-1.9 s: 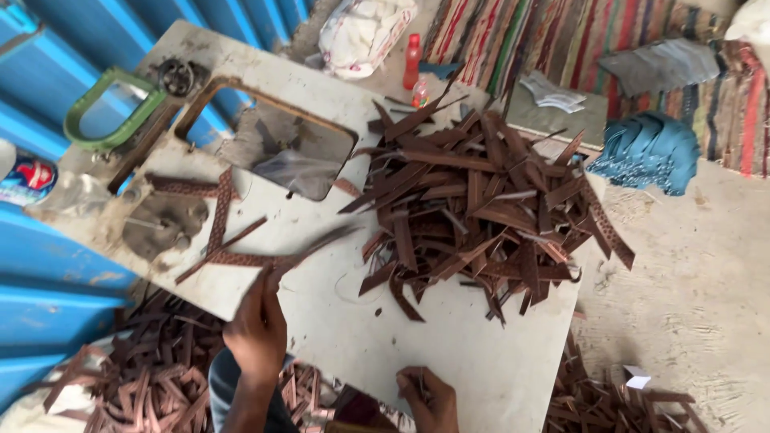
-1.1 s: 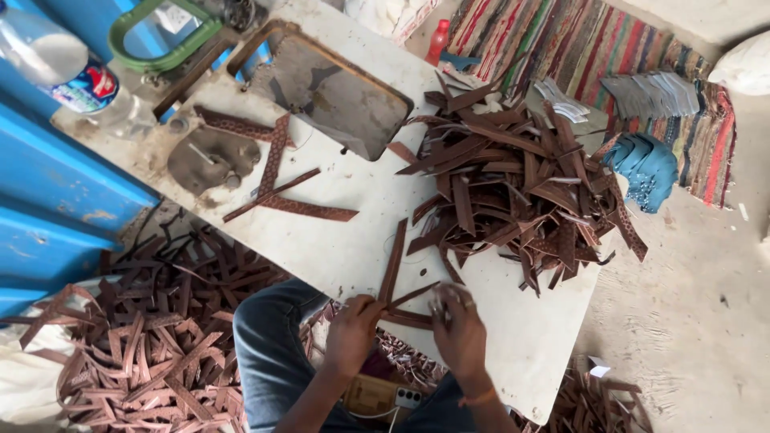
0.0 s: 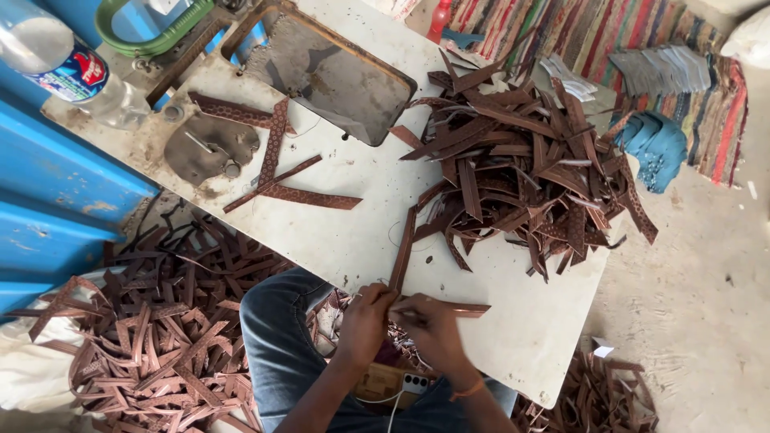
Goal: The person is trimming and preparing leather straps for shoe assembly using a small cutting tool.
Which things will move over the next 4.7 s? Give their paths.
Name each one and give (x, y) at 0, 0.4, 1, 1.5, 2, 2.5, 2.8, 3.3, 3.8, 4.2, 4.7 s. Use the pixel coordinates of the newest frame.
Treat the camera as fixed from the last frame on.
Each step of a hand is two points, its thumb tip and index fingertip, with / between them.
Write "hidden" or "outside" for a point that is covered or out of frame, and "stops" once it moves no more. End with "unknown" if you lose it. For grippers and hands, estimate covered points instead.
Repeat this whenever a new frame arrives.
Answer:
small metal thread snips: (410, 316) (407, 326) (432, 314) (422, 309) (418, 305) (414, 303) stops
left hand: (385, 308)/(394, 294) (403, 326)/(398, 293) (406, 304)/(403, 301) (398, 300)/(400, 296) (396, 305)/(397, 298) (394, 301)/(394, 299) (393, 309)/(392, 302) (392, 315)/(393, 298) (394, 303)/(395, 302) (393, 306)/(394, 301) (393, 325)/(395, 304)
right hand: (402, 317)/(397, 308) (394, 326)/(394, 317) (434, 321)/(437, 308) (419, 316)/(429, 301) (418, 309)/(428, 307) (414, 309)/(428, 307) (419, 308)/(431, 308) (413, 309)/(428, 305) (418, 308)/(430, 308) (413, 309)/(428, 306) (423, 308)/(430, 309)

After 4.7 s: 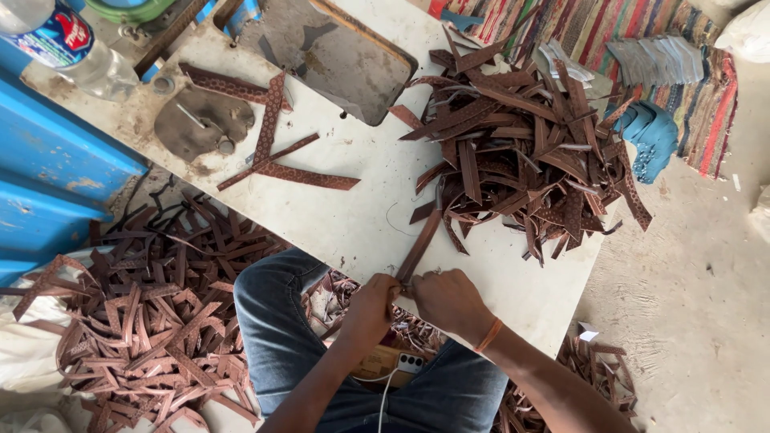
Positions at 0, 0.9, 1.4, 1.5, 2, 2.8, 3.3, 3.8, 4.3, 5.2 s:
brown V-shaped leather strap: (402, 278) (404, 282) (404, 281) (403, 280) (403, 280) (404, 281) (403, 280) (405, 282) (405, 282) (342, 291)
small metal thread snips: (408, 290) (427, 287) (416, 288) (413, 288) (414, 290) (411, 289) (412, 289) (409, 290) (410, 289) (441, 293)
left hand: (389, 309)/(391, 288) (393, 285)/(388, 287) (395, 290)/(391, 288) (395, 294)/(391, 288) (392, 289)/(388, 289) (391, 310)/(390, 287) (385, 302)/(387, 287) (386, 290)/(389, 287) (386, 294)/(390, 287) (303, 344)/(312, 342)
right hand: (419, 292)/(427, 293) (420, 297)/(434, 280) (417, 294)/(431, 291) (413, 294)/(427, 292) (416, 298)/(428, 289) (413, 296)/(431, 293) (415, 294)/(425, 290) (411, 294)/(423, 292) (411, 295)/(422, 292) (353, 343)/(343, 312)

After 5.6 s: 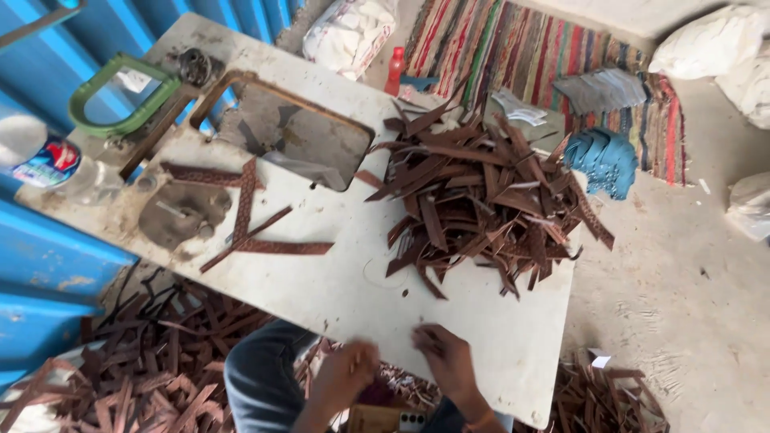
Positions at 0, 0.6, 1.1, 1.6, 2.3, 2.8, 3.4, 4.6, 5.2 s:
brown V-shaped leather strap: hidden (467, 164) (402, 256) (364, 309) (346, 323) (351, 321) (362, 321) stops
small metal thread snips: (426, 339) (427, 356) (426, 345) (426, 338) (380, 325) (377, 348) (401, 337) (380, 334) (377, 331)
left hand: (369, 364)/(373, 358) (457, 172)/(459, 166) (368, 260)/(376, 246) (357, 318)/(338, 298) (352, 338)/(348, 321) (361, 343)/(352, 325) (364, 329)/(361, 329) stops
right hand: (414, 341)/(413, 332) (416, 346)/(416, 348) (415, 341)/(417, 341) (413, 333)/(412, 333) (385, 327)/(370, 308) (362, 348)/(367, 349) (396, 336)/(398, 318) (386, 338)/(390, 334) (384, 335)/(392, 333)

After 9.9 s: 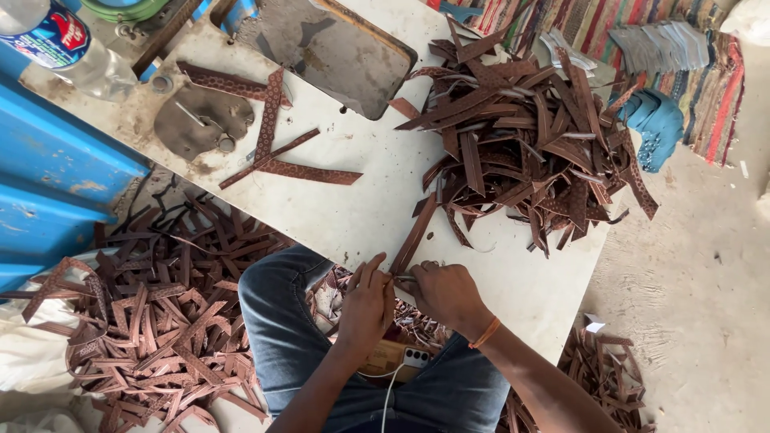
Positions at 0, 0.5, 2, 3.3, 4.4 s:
left hand: (389, 285)/(387, 280) (403, 272)/(391, 272) (376, 271)/(379, 274) (369, 271)/(376, 274) (369, 273)/(377, 275)

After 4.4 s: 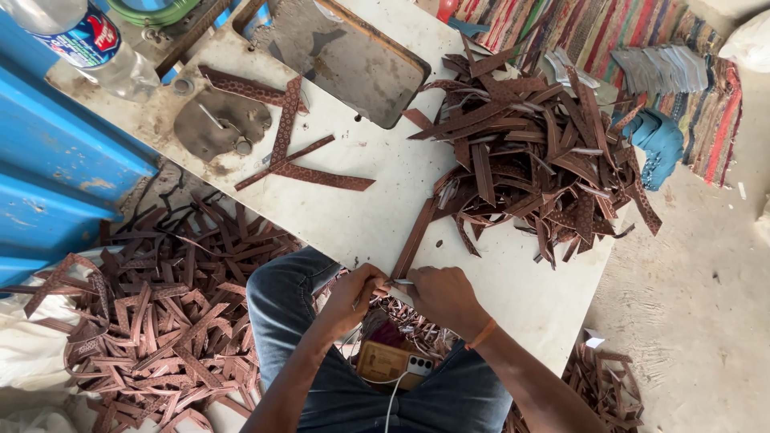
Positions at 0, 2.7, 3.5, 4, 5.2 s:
brown V-shaped leather strap: hidden (487, 177) (396, 268) stops
small metal thread snips: (403, 283) (586, 275) (469, 314) (434, 256) (422, 280)
left hand: (376, 278)/(384, 280) (364, 314)/(366, 303) (395, 284)/(394, 273) (399, 278)/(392, 268) (391, 288)/(393, 275)
right hand: (402, 288)/(416, 288) (582, 262)/(587, 255) (451, 306)/(463, 293) (421, 258)/(429, 262) (420, 284)/(428, 280)

